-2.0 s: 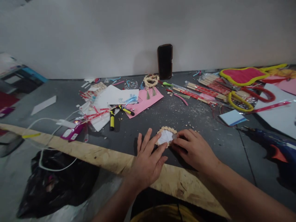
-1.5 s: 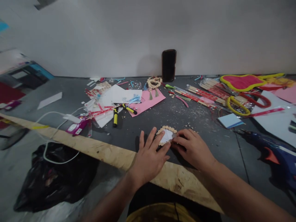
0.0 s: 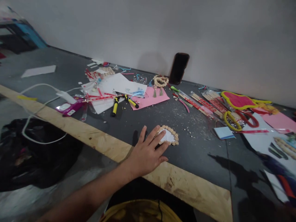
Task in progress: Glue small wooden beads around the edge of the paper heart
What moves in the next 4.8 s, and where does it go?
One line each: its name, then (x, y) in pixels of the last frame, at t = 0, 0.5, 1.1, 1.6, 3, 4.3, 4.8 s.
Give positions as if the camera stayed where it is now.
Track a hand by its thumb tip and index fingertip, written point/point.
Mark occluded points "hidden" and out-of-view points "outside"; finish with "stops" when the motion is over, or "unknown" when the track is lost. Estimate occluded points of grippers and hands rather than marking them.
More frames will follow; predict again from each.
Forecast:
blue hot glue gun: hidden (216, 171) (205, 164) (202, 163) (199, 162) (201, 164) (197, 162)
left hand: (168, 159)/(168, 143) (167, 159)/(168, 143) (167, 158)/(168, 143) (167, 159)/(168, 143) (166, 158)/(166, 143) (166, 144)/(167, 141) (165, 142)/(167, 142)

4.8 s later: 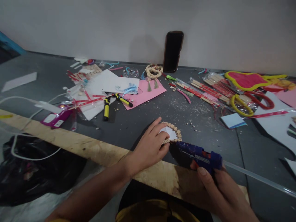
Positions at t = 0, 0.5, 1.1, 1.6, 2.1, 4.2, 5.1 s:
blue hot glue gun: (205, 158) (205, 158) (205, 159) (206, 159) (205, 161) (226, 149) (230, 150)
right hand: (200, 171)/(194, 164) (199, 171)/(193, 165) (197, 170)/(192, 163) (198, 168)/(193, 160) (197, 173)/(191, 165) (224, 154)/(224, 147) (176, 141)/(173, 139)

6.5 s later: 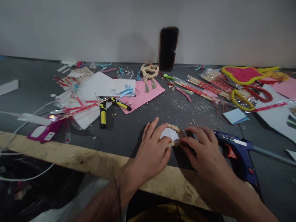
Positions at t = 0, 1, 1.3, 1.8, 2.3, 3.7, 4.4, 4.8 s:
left hand: (168, 147)/(170, 144) (172, 149)/(174, 140) (170, 146)/(169, 126) (168, 146)/(169, 126) (168, 146)/(169, 126) (166, 140)/(165, 124) (130, 151)/(125, 139) (104, 165)/(107, 160)
right hand: (185, 143)/(180, 141) (210, 155)/(205, 151) (190, 147)/(189, 146) (190, 143)/(186, 143) (189, 143)/(186, 138) (205, 144)/(195, 133) (239, 161)/(241, 166) (245, 161)/(244, 165)

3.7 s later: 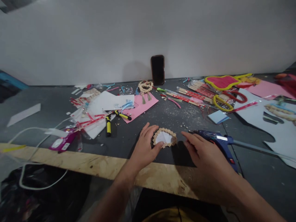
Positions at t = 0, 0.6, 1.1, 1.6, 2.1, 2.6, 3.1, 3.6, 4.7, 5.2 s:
blue hot glue gun: (219, 141) (219, 141) (219, 141) (226, 139) stops
left hand: (159, 141)/(157, 127) (130, 152)/(126, 143) (109, 164)/(112, 161) (154, 156)/(145, 137) (158, 147)/(150, 127) stops
right hand: (189, 140)/(183, 133) (221, 153)/(227, 159) (226, 152)/(229, 157) (232, 149)/(237, 144) (187, 148)/(185, 145) (179, 142)/(178, 142) (179, 141)/(177, 140) (180, 136)/(176, 134) stops

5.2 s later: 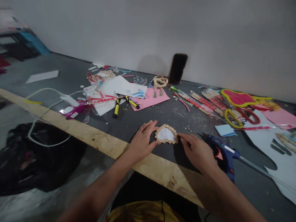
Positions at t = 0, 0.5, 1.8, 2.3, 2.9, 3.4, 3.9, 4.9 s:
left hand: (158, 140)/(158, 121) (158, 140)/(158, 121) (158, 140)/(158, 121) (158, 140)/(157, 121) (156, 138)/(157, 123) (162, 144)/(163, 129) (168, 144)/(172, 138) (165, 133)/(176, 133)
right hand: (183, 138)/(178, 135) (183, 140)/(179, 137) (173, 143)/(170, 140) (176, 143)/(172, 140) (201, 156)/(193, 149) (186, 157)/(183, 147) (188, 150)/(182, 141) (185, 143)/(178, 137)

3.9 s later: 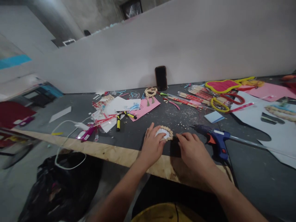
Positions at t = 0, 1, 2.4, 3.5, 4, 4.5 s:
blue hot glue gun: (216, 136) (216, 136) (216, 136) (218, 136) (201, 128) (192, 128)
left hand: (163, 140)/(166, 135) (160, 132)/(169, 130) (158, 133)/(169, 130) (158, 126)/(165, 127) (157, 133)/(168, 130) (158, 133)/(168, 130)
right hand: (181, 141)/(175, 135) (178, 136)/(172, 133) (178, 138)/(174, 135) (216, 144)/(225, 148) (196, 137)/(200, 136) (190, 137)/(192, 133)

